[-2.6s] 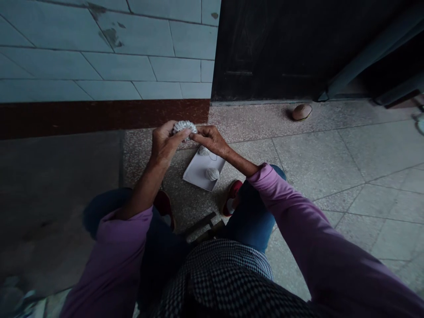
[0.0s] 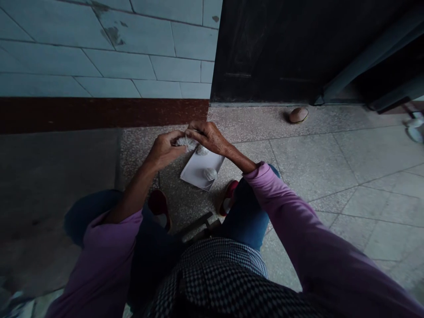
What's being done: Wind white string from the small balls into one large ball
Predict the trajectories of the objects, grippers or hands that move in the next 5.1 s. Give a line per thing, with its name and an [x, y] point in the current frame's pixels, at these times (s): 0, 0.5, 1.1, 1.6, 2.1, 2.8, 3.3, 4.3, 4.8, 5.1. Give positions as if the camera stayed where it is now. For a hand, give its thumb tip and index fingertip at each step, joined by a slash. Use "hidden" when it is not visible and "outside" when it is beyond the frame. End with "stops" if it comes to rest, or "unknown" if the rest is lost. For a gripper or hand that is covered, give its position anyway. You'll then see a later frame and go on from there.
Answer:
large white string ball: [186, 141] [188, 134] [182, 127] [182, 131] [170, 130] [186, 133] [196, 135] [190, 126] [191, 127] [183, 122]
left hand: [191, 146]/[186, 139] [188, 139]/[184, 130] [182, 132]/[178, 122] [189, 138]/[182, 130] [179, 130]/[174, 130] unknown
right hand: [175, 129]/[190, 140] [177, 113]/[196, 132] [173, 138]/[181, 135] [177, 143]/[186, 135] [182, 129]/[187, 134] [179, 129]/[191, 139] [178, 112]/[200, 125] [185, 124]/[201, 135] [181, 114]/[199, 130] [183, 137]/[192, 145]

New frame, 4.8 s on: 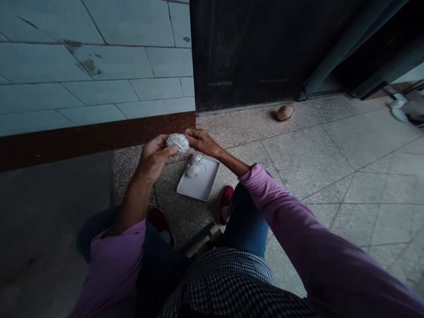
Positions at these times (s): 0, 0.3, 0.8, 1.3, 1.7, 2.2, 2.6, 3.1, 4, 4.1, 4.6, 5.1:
large white string ball: [177, 143] [169, 139] [188, 158] [160, 139] [189, 152] [164, 140] [180, 146] [187, 152] [177, 147] [182, 155] [164, 139] [181, 150]
left hand: [180, 147]/[173, 142] [172, 143]/[166, 136] [190, 162]/[187, 154] [162, 138]/[149, 136] [187, 158]/[179, 146] [167, 142]/[154, 136] [184, 152]/[179, 140] [191, 154]/[188, 147] [183, 154]/[170, 144] [187, 158]/[178, 147] [167, 143]/[156, 137] [185, 153]/[179, 144]
right hand: [166, 132]/[187, 144] [171, 154]/[182, 160] [162, 142]/[187, 145] [167, 152]/[180, 159] [171, 134]/[188, 142] [168, 147]/[180, 157] [167, 139]/[187, 146] [170, 130]/[189, 139] [169, 138]/[186, 147] [171, 128]/[189, 141] [167, 150]/[180, 159] [174, 131]/[187, 144]

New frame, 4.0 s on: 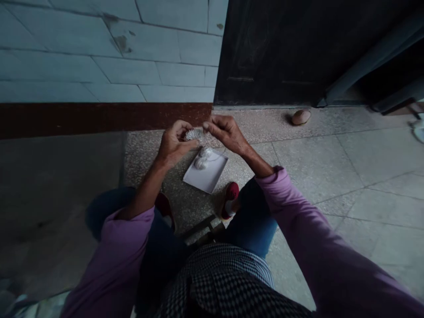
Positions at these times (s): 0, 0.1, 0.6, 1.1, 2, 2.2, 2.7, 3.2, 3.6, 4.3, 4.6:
large white string ball: [193, 135] [198, 144] [183, 125] [197, 138] [200, 137] [200, 137] [182, 125] [199, 137] [188, 128] [187, 133] [199, 139]
left hand: [199, 142]/[187, 131] [203, 147]/[195, 135] [186, 129]/[175, 122] [202, 141]/[196, 132] [204, 143]/[197, 131] [203, 141]/[197, 131] [192, 127]/[173, 122] [198, 142]/[189, 129] [194, 132]/[181, 123] [196, 135]/[187, 129] [201, 136]/[197, 133]
right hand: [191, 123]/[204, 136] [193, 115]/[207, 130] [184, 137]/[194, 147] [194, 118]/[204, 133] [195, 112]/[208, 130] [190, 111]/[209, 130] [182, 141]/[197, 151] [190, 117]/[205, 133] [184, 141]/[197, 150] [179, 139]/[195, 147] [189, 114]/[209, 128]

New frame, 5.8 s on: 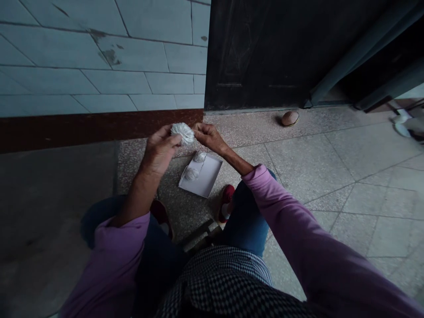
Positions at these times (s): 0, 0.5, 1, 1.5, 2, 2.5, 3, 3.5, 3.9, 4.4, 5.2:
large white string ball: [182, 134] [186, 142] [176, 129] [197, 146] [177, 130] [194, 140] [194, 141] [192, 140] [187, 134] [182, 135] [197, 140]
left hand: [183, 136]/[177, 129] [190, 144]/[182, 136] [178, 128]/[169, 126] [197, 150]/[191, 139] [183, 133]/[169, 124] [197, 144]/[192, 135] [199, 144]/[194, 135] [199, 142]/[190, 139] [193, 134]/[186, 131] [189, 138]/[177, 133] [200, 146]/[195, 136]
right hand: [177, 121]/[194, 138] [181, 126]/[198, 139] [172, 135]/[189, 148] [185, 117]/[200, 135] [171, 147]/[190, 155] [183, 119]/[204, 132] [183, 117]/[200, 133] [186, 113]/[201, 133] [185, 117]/[197, 135] [183, 147]/[189, 155] [188, 133]/[204, 142]

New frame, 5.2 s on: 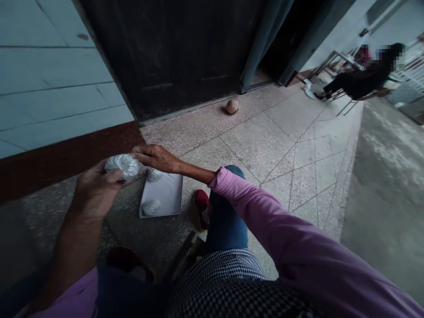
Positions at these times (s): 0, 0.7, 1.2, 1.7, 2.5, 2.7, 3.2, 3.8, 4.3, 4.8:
large white string ball: [123, 167] [114, 172] [85, 165] [122, 173] [114, 176] [89, 168] [111, 172] [94, 171] [87, 170] [102, 167]
left hand: [130, 173]/[119, 162] [118, 172]/[111, 166] [100, 163]/[72, 164] [124, 174]/[124, 170] [116, 177]/[111, 169] [87, 170]/[83, 164] [124, 175]/[115, 166] [100, 174]/[94, 167] [105, 170]/[93, 162] [112, 169]/[106, 159]
right hand: [108, 162]/[138, 164] [97, 144]/[126, 159] [83, 188]/[120, 186] [88, 143]/[137, 155] [88, 151]/[133, 157] [83, 162]/[122, 172] [88, 162]/[125, 169] [84, 179]/[124, 182] [65, 173]/[113, 175] [88, 147]/[125, 161]

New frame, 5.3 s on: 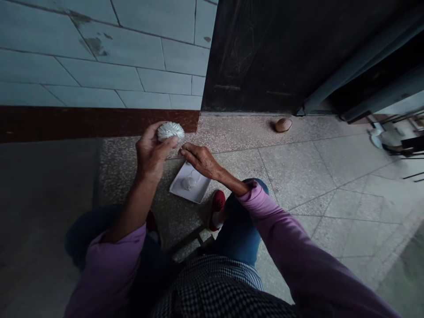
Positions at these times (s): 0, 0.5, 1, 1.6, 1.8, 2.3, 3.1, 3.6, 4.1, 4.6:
large white string ball: [171, 133] [187, 148] [182, 139] [173, 136] [181, 138] [186, 147] [191, 149] [175, 135] [190, 148] [191, 150]
left hand: [180, 137]/[169, 125] [195, 149]/[189, 147] [188, 143]/[178, 133] [182, 141]/[170, 130] [186, 143]/[182, 133] [192, 147]/[188, 142] [195, 153]/[192, 146] [182, 139]/[171, 131] [194, 149]/[190, 145] [195, 156]/[191, 146]
right hand: [167, 149]/[184, 157] [178, 124]/[198, 141] [180, 127]/[191, 141] [168, 150]/[181, 159] [177, 144]/[188, 154] [183, 131]/[200, 144] [189, 124]/[203, 141] [168, 146]/[185, 156] [186, 129]/[203, 145] [186, 126]/[205, 142]

